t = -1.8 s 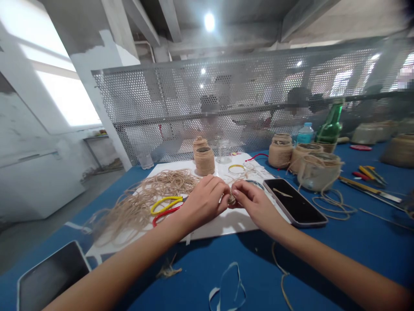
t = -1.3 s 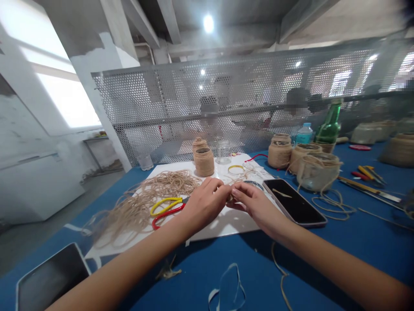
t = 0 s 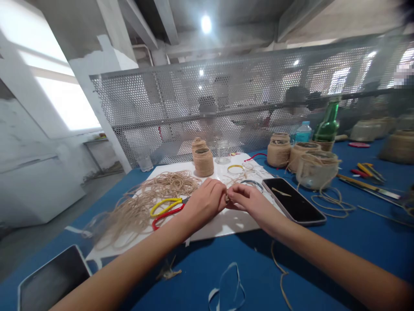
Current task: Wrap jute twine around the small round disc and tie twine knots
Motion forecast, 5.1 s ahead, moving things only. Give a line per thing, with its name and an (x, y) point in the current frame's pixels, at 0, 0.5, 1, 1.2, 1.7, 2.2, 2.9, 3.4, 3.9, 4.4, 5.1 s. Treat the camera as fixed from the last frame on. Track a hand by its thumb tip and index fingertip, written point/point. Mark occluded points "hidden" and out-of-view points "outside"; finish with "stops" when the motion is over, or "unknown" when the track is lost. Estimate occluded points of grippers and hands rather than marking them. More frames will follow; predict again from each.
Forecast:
small jute-wrapped disc with twine tail: (228, 199) (229, 197) (227, 197) (227, 197) (229, 197) (229, 192) (233, 185) (231, 187) (242, 175) (246, 172) (235, 181)
left hand: (225, 195)/(224, 197) (225, 194)/(227, 195) (223, 193)/(225, 195) (223, 193)/(225, 196) (226, 195)/(229, 195) (224, 191)/(227, 192) (226, 189)/(225, 192) (227, 191)/(225, 196) (230, 199)/(228, 204) (224, 199)/(223, 206) (223, 187)/(226, 186)
right hand: (228, 193)/(231, 199) (230, 191)/(232, 196) (229, 191)/(229, 198) (229, 191)/(230, 198) (230, 190)/(232, 194) (225, 196)/(221, 188) (232, 193)/(229, 182) (233, 195)/(229, 183) (243, 180)/(243, 169) (247, 174)/(247, 167) (238, 182)/(235, 170)

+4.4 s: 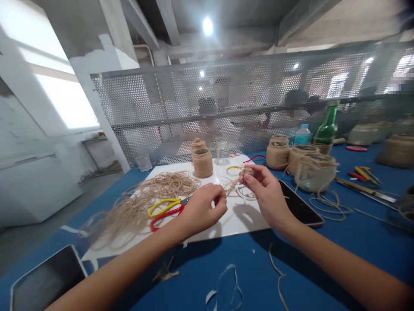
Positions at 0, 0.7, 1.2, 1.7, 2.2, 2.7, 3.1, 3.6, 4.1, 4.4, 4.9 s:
small jute-wrapped disc with twine tail: (246, 174) (234, 182) (230, 186) (226, 191) (226, 196) (231, 195) (227, 193) (232, 188) (233, 191) stops
left hand: (223, 201)/(222, 207) (222, 188)/(226, 187) (218, 187)/(231, 181) (221, 188)/(223, 189) (227, 196)/(231, 194) (226, 191)/(228, 195) (224, 187)/(226, 191) (222, 187)/(223, 189) (227, 192)/(229, 189) (229, 193)/(230, 191) (228, 196)/(228, 196)
right hand: (247, 176)/(247, 168) (238, 183)/(235, 172) (232, 189)/(227, 184) (228, 196)/(221, 192) (227, 196)/(224, 200) (229, 194)/(227, 204) (227, 194)/(226, 201) (231, 195)/(233, 190) (231, 198)/(233, 193) (231, 198)/(235, 191) (232, 200)/(236, 196)

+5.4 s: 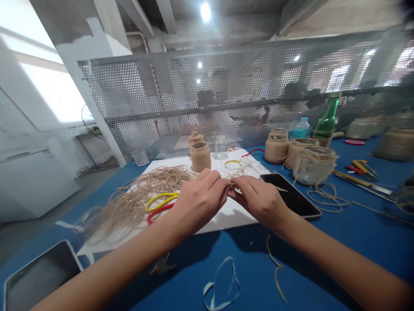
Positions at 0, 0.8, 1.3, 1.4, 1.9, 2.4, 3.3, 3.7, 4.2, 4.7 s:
small jute-wrapped disc with twine tail: (232, 186) (229, 183) (228, 182) (229, 181) (231, 179) (230, 180) (226, 180) (227, 182) stops
left hand: (226, 188)/(223, 190) (224, 184)/(225, 190) (223, 180)/(224, 187) (223, 179)/(224, 185) (227, 178)/(228, 186) (229, 180)/(231, 187) (224, 181)/(224, 185) (226, 185)/(226, 189) (227, 188)/(227, 191) (226, 189)/(227, 192)
right hand: (231, 193)/(232, 190) (228, 190)/(228, 184) (229, 190)/(225, 175) (230, 189)/(225, 173) (234, 186)/(225, 170) (234, 185)/(223, 174) (231, 185)/(226, 184) (232, 186)/(229, 188) stops

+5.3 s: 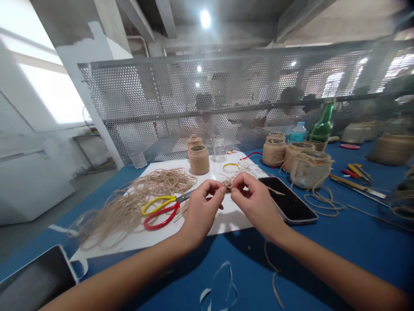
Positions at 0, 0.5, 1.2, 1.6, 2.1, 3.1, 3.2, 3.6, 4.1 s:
small jute-wrapped disc with twine tail: (228, 186) (221, 186) (222, 186) (217, 187) hidden hidden hidden hidden hidden
left hand: (225, 189)/(225, 193) (223, 187)/(219, 183) (225, 187)/(225, 186) (223, 189)/(227, 186) (227, 194)/(234, 200) (224, 202)/(226, 205) (223, 202)/(226, 206) (221, 201)/(225, 204) (219, 203)/(221, 208)
right hand: (234, 191)/(236, 194) (227, 189)/(228, 193) (230, 184)/(231, 186) (234, 180)/(234, 182) (239, 175)/(240, 178) (250, 167)/(258, 168) (250, 167)/(259, 168) (250, 166)/(261, 167) (249, 168)/(257, 169)

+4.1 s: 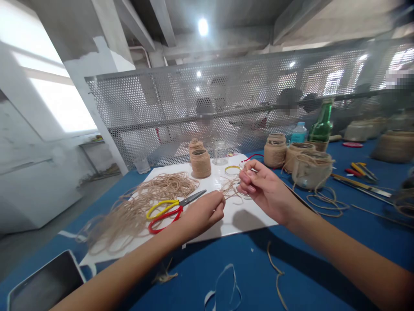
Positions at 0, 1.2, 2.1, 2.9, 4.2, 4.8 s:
small jute-wrapped disc with twine tail: hidden (220, 190) (221, 187) (220, 188) (225, 196) (227, 199)
left hand: (220, 205)/(223, 210) (221, 199)/(222, 178) (218, 193)/(224, 183) (218, 192)/(222, 183) (222, 191)/(230, 202) (222, 196)/(227, 187)
right hand: (246, 171)/(254, 172) (235, 186)/(233, 188) (227, 193)/(225, 200) (228, 193)/(230, 205) (226, 198)/(227, 207) (228, 195)/(228, 203)

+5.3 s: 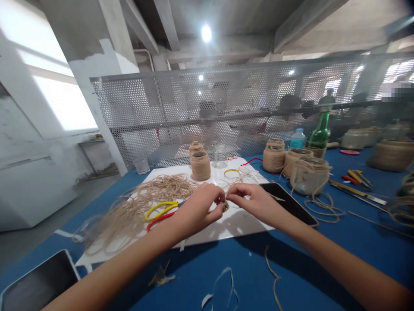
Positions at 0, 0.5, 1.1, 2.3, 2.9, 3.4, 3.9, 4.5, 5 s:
small jute-wrapped disc with twine tail: (225, 206) (224, 198) (222, 195) (222, 193) (223, 194) (226, 198) stops
left hand: (222, 205)/(223, 205) (222, 199)/(226, 193) (221, 196)/(226, 196) (221, 199)/(223, 191) (223, 202)/(223, 196) (223, 205)/(224, 199) (225, 206)/(223, 202) (225, 203)/(222, 198) (224, 203)/(226, 201)
right hand: (231, 197)/(229, 203) (230, 198)/(228, 202) (230, 200)/(226, 196) (230, 197)/(221, 188) (230, 194)/(223, 190) (228, 197)/(225, 190) (231, 197)/(241, 195) (229, 195)/(240, 195) (232, 195)/(245, 197)

